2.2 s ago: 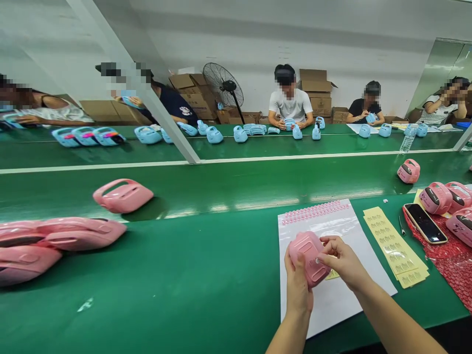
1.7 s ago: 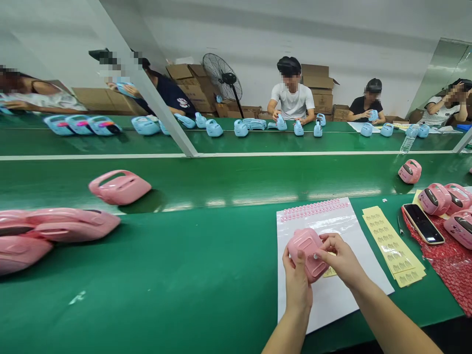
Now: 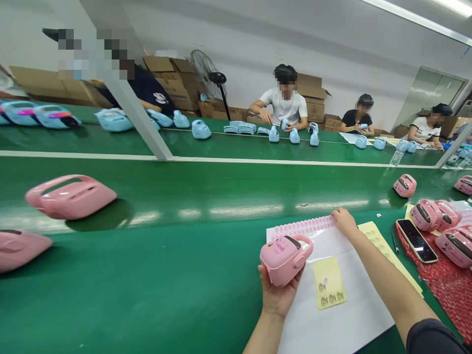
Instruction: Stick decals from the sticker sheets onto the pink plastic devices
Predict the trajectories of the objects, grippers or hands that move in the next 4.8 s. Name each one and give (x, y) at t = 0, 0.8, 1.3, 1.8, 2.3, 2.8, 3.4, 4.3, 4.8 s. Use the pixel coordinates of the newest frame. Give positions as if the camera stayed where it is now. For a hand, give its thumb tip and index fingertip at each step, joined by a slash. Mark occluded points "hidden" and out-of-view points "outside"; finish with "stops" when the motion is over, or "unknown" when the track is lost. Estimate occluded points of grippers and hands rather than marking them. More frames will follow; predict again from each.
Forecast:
pink plastic device with handle: (285, 260) (283, 260) (283, 260) (282, 261) (283, 262) (282, 262) (283, 262) (309, 264) (316, 269)
left hand: (261, 265)/(276, 245) (261, 261)/(282, 243) (261, 263)/(282, 244) (265, 263)/(284, 247) (264, 263)/(281, 249) (264, 264)/(282, 250) (265, 265)/(284, 247) (311, 286)/(291, 253) (308, 281)/(298, 257)
right hand: (335, 217)/(329, 218) (291, 258)/(299, 259) (294, 256)/(299, 259) (291, 260)/(296, 264) (291, 260)/(297, 260) (292, 259)/(298, 258) (291, 258)/(296, 235) (327, 220)/(326, 221) (317, 261)/(317, 263)

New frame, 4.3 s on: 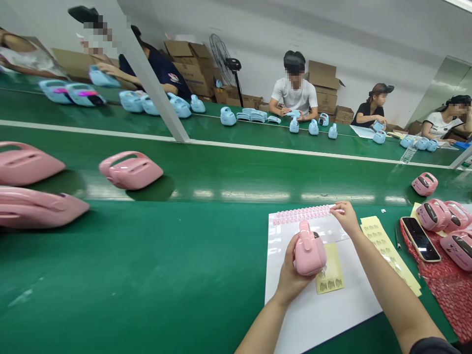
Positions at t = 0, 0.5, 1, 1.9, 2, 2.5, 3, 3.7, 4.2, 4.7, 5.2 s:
pink plastic device with handle: (309, 251) (316, 256) (317, 256) (316, 257) (316, 256) (316, 256) (315, 257) (315, 263) (335, 184) (351, 180) (358, 182)
left hand: (310, 271)/(293, 238) (307, 266)/(300, 243) (318, 275)/(308, 241) (320, 273)/(308, 240) (320, 273)/(307, 240) (320, 273)/(307, 240) (322, 274)/(310, 242) (323, 285)/(304, 242) (308, 265)/(308, 244) (307, 265)/(313, 249) (309, 264)/(316, 251)
right hand: (330, 211)/(330, 212) (317, 249)/(317, 250) (320, 249)/(318, 253) (320, 252)/(314, 253) (322, 252)/(312, 251) (319, 255)/(313, 234) (319, 252)/(315, 227) (318, 237)/(317, 228) (343, 183)/(344, 181) (354, 186)/(355, 180) (328, 274)/(323, 266)

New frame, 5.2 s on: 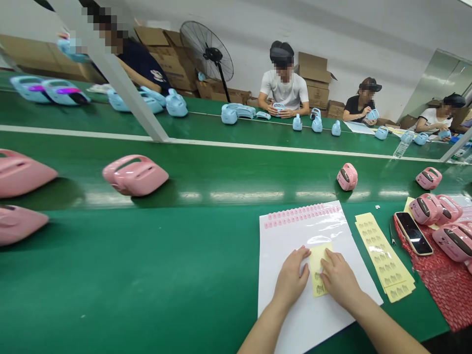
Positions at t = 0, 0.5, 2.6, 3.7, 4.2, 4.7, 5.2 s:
pink plastic device with handle: (136, 176) (136, 176) (177, 181) (315, 301) (296, 283) (313, 280) (310, 277)
small yellow sticker sheet: (320, 268) (320, 271) (327, 279) stops
left hand: (303, 265)/(311, 251) (303, 265)/(312, 252) (175, 177)/(173, 185) (288, 279)/(306, 258) (272, 268)/(283, 251) (297, 258)/(293, 245) (296, 260)/(293, 247)
right hand: (323, 273)/(318, 265) (322, 270)/(320, 271) (300, 262)/(300, 250) (319, 248)/(325, 224) (331, 240)/(327, 232) (318, 256)/(320, 257) (312, 264)/(314, 264)

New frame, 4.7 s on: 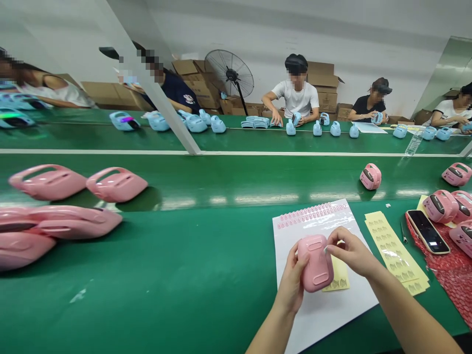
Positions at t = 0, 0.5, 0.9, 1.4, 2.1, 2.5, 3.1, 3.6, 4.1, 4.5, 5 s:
pink plastic device with handle: (316, 263) (315, 264) (316, 264) (316, 264) (293, 266) (293, 273) (288, 264) (285, 254) (294, 259) stops
small yellow sticker sheet: (339, 273) (339, 273) (339, 273) (339, 273) (335, 263) (333, 262) (329, 263) stops
left hand: (307, 251)/(305, 240) (307, 252)/(305, 242) (308, 252)/(306, 242) (308, 251)/(306, 242) (280, 254)/(287, 246) (277, 257)/(288, 247) (266, 258)/(285, 249) (262, 261)/(284, 238) (275, 263)/(296, 239) stops
right hand: (326, 249)/(328, 249) (322, 257)/(323, 257) (321, 257)/(323, 258) (323, 255)/(319, 259) (343, 269)/(344, 271) (346, 263)/(342, 256) (333, 206)/(329, 207) (306, 246)/(308, 252) (305, 253)/(306, 259) stops

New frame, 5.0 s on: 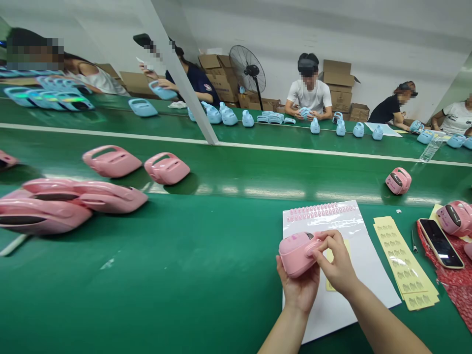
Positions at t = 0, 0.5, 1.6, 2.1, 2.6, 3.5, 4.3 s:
pink plastic device with handle: (300, 254) (302, 253) (303, 256) (314, 263) (319, 266) stops
left hand: (284, 254)/(302, 236) (286, 254)/(303, 236) (300, 267)/(290, 234) (316, 286)/(312, 244) (320, 287)/(317, 247) (320, 286)/(315, 245) (318, 287)/(313, 247)
right hand: (315, 251)/(314, 256) (316, 250)/(315, 255) (336, 205)/(334, 205) (320, 247)/(321, 248) (323, 262)/(324, 263) (323, 265)/(314, 253) (316, 273)/(314, 235)

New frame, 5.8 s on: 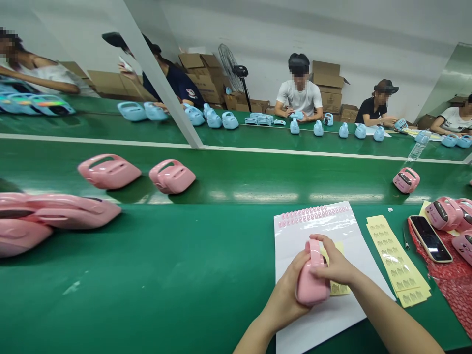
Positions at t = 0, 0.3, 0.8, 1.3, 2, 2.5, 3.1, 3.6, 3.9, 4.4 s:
pink plastic device with handle: (313, 276) (319, 277) (346, 177) (355, 178) (360, 180) stops
pink plastic device with handle: (172, 177) (172, 177) (172, 177) (172, 177) (172, 177) (172, 177) (172, 177) (175, 161) (197, 163) (290, 253)
small yellow sticker sheet: (339, 272) (339, 272) (339, 272) (339, 272) (335, 258) (333, 262) (329, 257) stops
left hand: (313, 296)/(314, 254) (318, 315)/(317, 246) (325, 259)/(327, 258) (324, 260)/(330, 261) (328, 269)/(339, 259) (330, 273)/(337, 257) (209, 211)/(209, 206) (185, 182)/(190, 181) (190, 185)/(179, 191) (290, 278)/(301, 285)
right hand: (311, 271)/(309, 238) (320, 249)/(322, 247) (352, 177)/(353, 180) (352, 182)/(352, 180) (351, 270)/(344, 269) (351, 256)/(345, 251) (314, 263)/(315, 243) (315, 267)/(318, 242) (314, 262)/(318, 238) (315, 256)/(328, 224)

